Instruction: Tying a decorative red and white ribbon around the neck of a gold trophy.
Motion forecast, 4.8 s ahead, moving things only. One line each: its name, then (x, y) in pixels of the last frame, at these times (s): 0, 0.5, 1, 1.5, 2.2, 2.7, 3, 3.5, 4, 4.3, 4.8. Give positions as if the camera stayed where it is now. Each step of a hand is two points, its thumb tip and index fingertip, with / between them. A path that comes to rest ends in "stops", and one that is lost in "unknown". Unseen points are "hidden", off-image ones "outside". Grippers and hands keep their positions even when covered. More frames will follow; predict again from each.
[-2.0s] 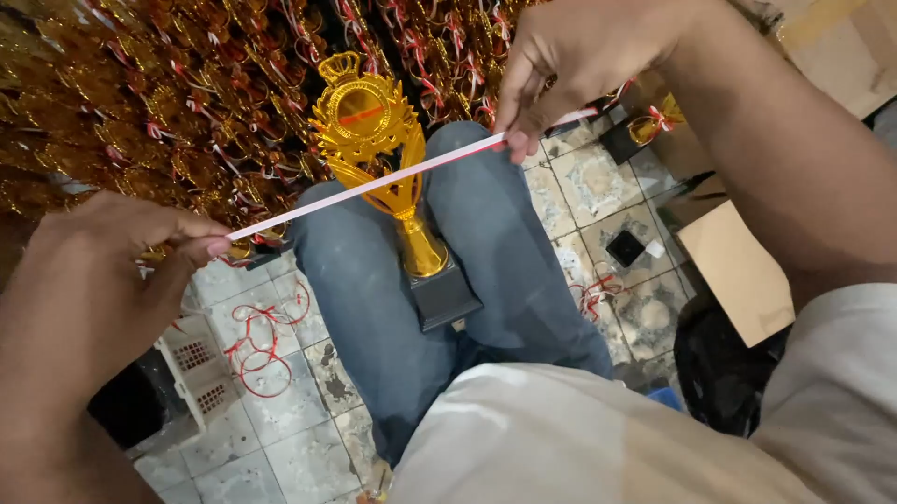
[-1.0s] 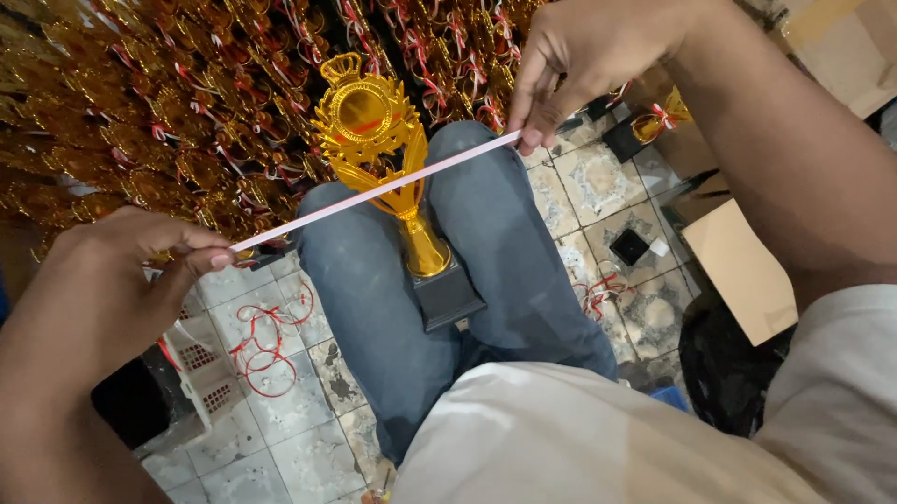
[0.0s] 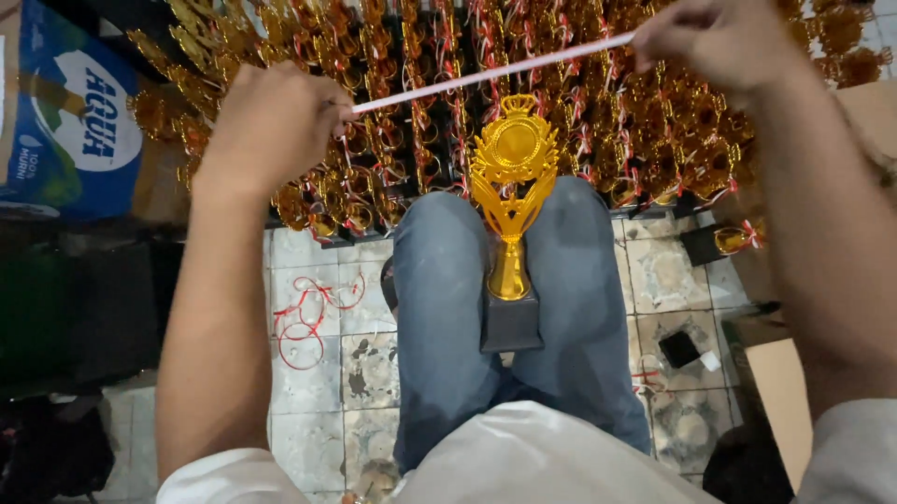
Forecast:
red and white ribbon: (491, 74) (492, 198) (501, 212) (505, 208) (502, 213) (503, 221) (504, 222) (517, 303) (520, 306) (521, 307) (498, 283)
left hand: (344, 103)/(348, 112) (368, 218)/(374, 225) (383, 230)/(387, 230) (383, 221)/(389, 225) (372, 225)/(380, 231) (372, 256)/(371, 265) (394, 301)/(405, 306) (525, 349)/(521, 347) (530, 341)/(529, 344) (529, 339)/(529, 347) (496, 329)/(486, 341)
right hand: (637, 38)/(636, 51) (616, 172)/(620, 188) (629, 200)/(629, 210) (634, 193)/(637, 206) (640, 208)/(633, 213) (648, 252)/(650, 259) (628, 294)/(620, 305) (537, 344)/(540, 341) (537, 356)/(538, 357) (538, 356)/(540, 360) (601, 311)/(608, 323)

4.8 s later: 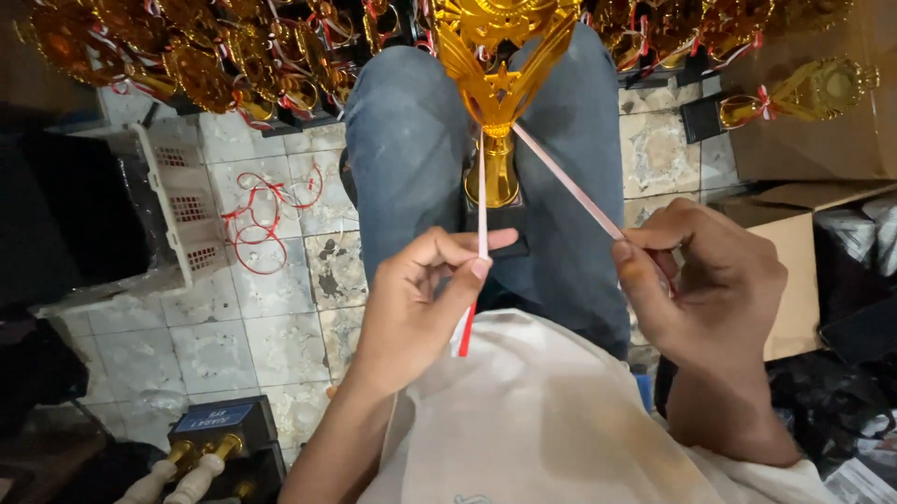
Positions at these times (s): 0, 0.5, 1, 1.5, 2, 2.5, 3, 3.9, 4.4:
red and white ribbon: (488, 203) (517, 230) (518, 232) (514, 233) (513, 207) (513, 202) (511, 196) (503, 197) (507, 185)
left hand: (484, 263)/(473, 277) (518, 266)/(517, 277) (519, 266)/(517, 280) (519, 266)/(519, 278) (522, 269)/(499, 292) (521, 273)/(493, 293) (527, 271)/(511, 291) (498, 211)/(514, 185) (507, 202)/(509, 196)
right hand: (620, 237)/(627, 251) (542, 283)/(547, 286) (542, 292)/(555, 304) (540, 313)/(541, 284) (514, 230)/(529, 247) (520, 228)/(536, 230) (501, 220)/(514, 218) (507, 217)/(507, 221) (536, 221)/(532, 222)

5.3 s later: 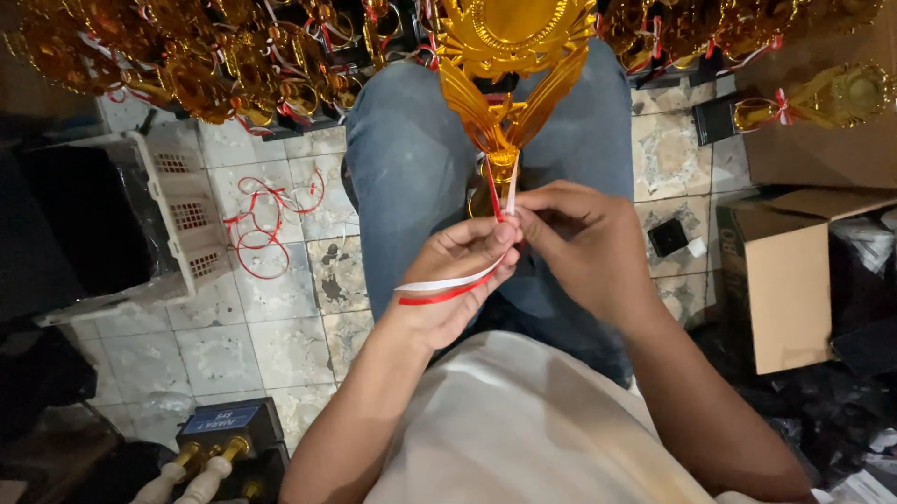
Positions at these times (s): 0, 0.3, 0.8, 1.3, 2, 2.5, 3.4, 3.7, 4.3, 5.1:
red and white ribbon: (503, 213) (510, 210) (511, 193) (508, 199) (518, 171) (502, 155) stops
left hand: (508, 230)/(511, 224) (518, 230)/(519, 226) (524, 230)/(524, 228) (516, 237)/(518, 228) (479, 218)/(444, 171) (474, 193)/(465, 160) (458, 178)/(472, 198) (483, 173)/(478, 166) (483, 168)/(495, 174) (464, 149)/(473, 173)
right hand: (507, 210)/(503, 203) (507, 203)/(508, 184) (511, 204)/(534, 144) (553, 205)/(566, 154) (650, 118)/(654, 114) (635, 164)/(645, 152) (637, 116)/(649, 109) (633, 118)/(646, 111) (631, 115)/(643, 110) (623, 116)/(633, 111)

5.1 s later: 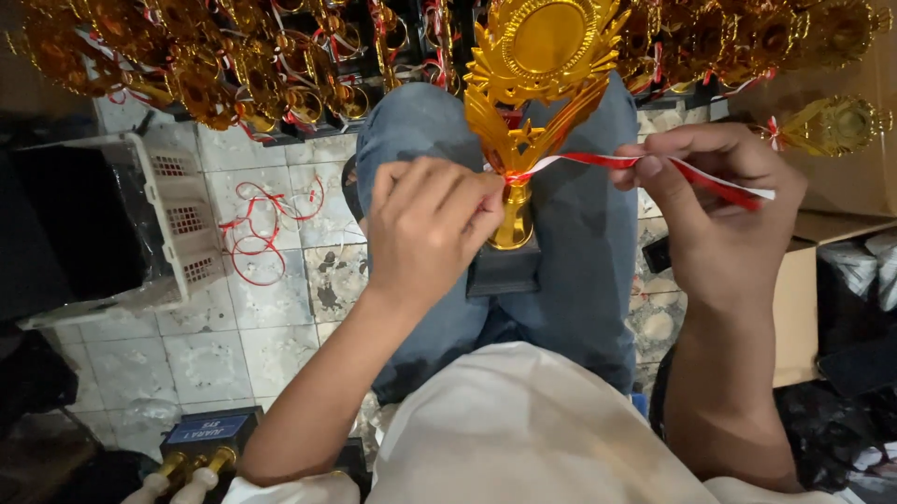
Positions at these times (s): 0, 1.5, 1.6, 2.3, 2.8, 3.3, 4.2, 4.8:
left hand: (485, 174)/(493, 198) (484, 190)/(487, 193) (475, 187)/(484, 190) (492, 195)/(492, 192) (492, 194)/(493, 193) (487, 186)/(489, 187) (487, 191)/(485, 191) (470, 195)/(528, 176)
right hand: (643, 150)/(652, 145) (663, 185)/(665, 193) (659, 184)/(662, 187) (560, 192)/(560, 180) (562, 180)/(552, 173) (550, 170)/(553, 186) (588, 183)/(586, 195) (695, 170)/(681, 152)

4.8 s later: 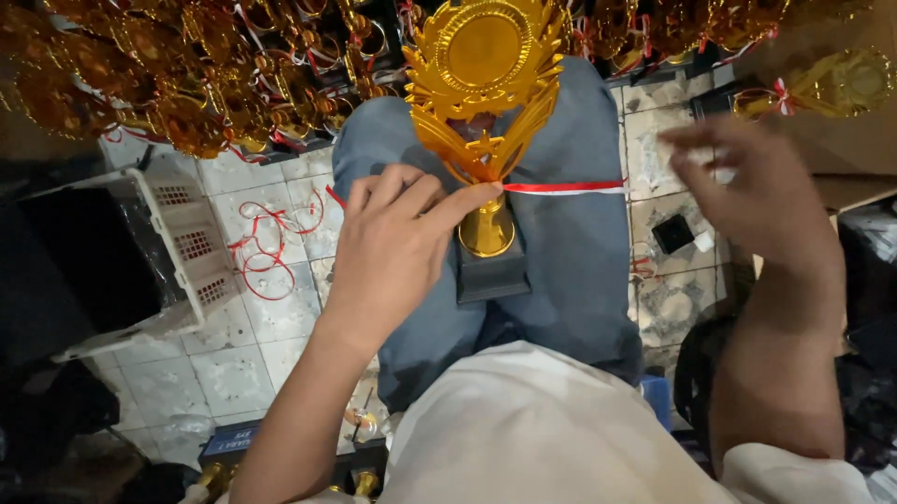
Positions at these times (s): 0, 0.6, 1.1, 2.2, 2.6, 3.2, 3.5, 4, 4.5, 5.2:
red and white ribbon: (505, 186) (486, 185) (485, 184) (489, 186) (489, 183) (490, 179) (493, 181) (492, 183) (498, 184) (496, 192)
left hand: (437, 211)/(492, 187) (459, 228)/(458, 205) (430, 222)/(436, 235) (413, 316)/(436, 315) (332, 318)/(338, 303) (452, 213)/(462, 219) (459, 226)/(463, 214) (459, 228)/(466, 207) (454, 230)/(479, 196) (469, 242)/(481, 191)
right hand: (677, 158)/(662, 139) (527, 204)/(521, 207) (542, 184)/(541, 190) (611, 256)/(605, 257) (664, 255)/(657, 236) (519, 193)/(512, 190) (519, 197)/(514, 196) (511, 210)/(505, 198) (520, 195)/(516, 201) (514, 225)/(507, 234)

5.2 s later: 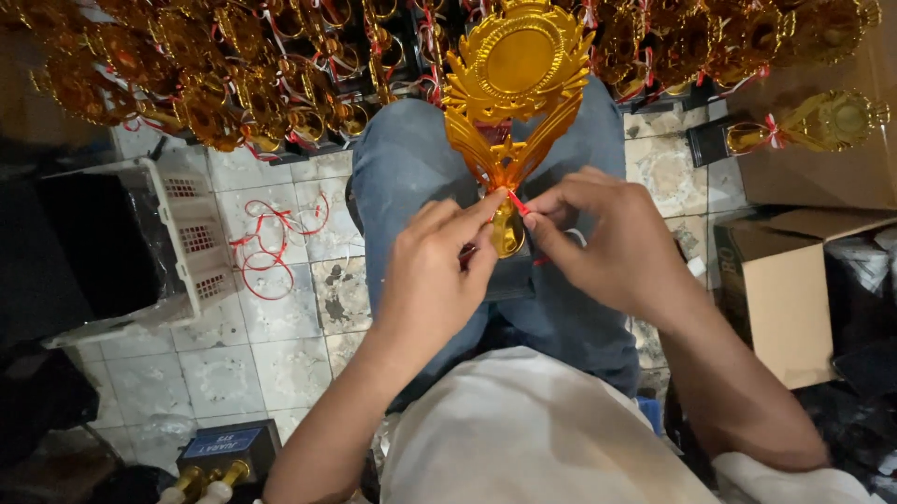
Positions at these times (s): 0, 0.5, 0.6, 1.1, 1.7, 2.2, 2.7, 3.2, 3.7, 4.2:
left hand: (487, 233)/(503, 186) (502, 240)/(497, 222) (504, 237)/(500, 218) (503, 238)/(505, 218) (490, 234)/(515, 213) (488, 239)/(514, 211) (487, 236)/(511, 209) (480, 249)/(482, 231) (469, 260)/(473, 247) (467, 264)/(470, 253)
right hand: (531, 220)/(524, 229) (512, 235)/(511, 235) (513, 236)/(512, 235) (512, 235)/(508, 233) (526, 253)/(522, 246) (542, 265)/(537, 261) (523, 216)/(516, 221) (506, 207)/(502, 191) (510, 209)/(550, 182) (512, 210)/(552, 185)

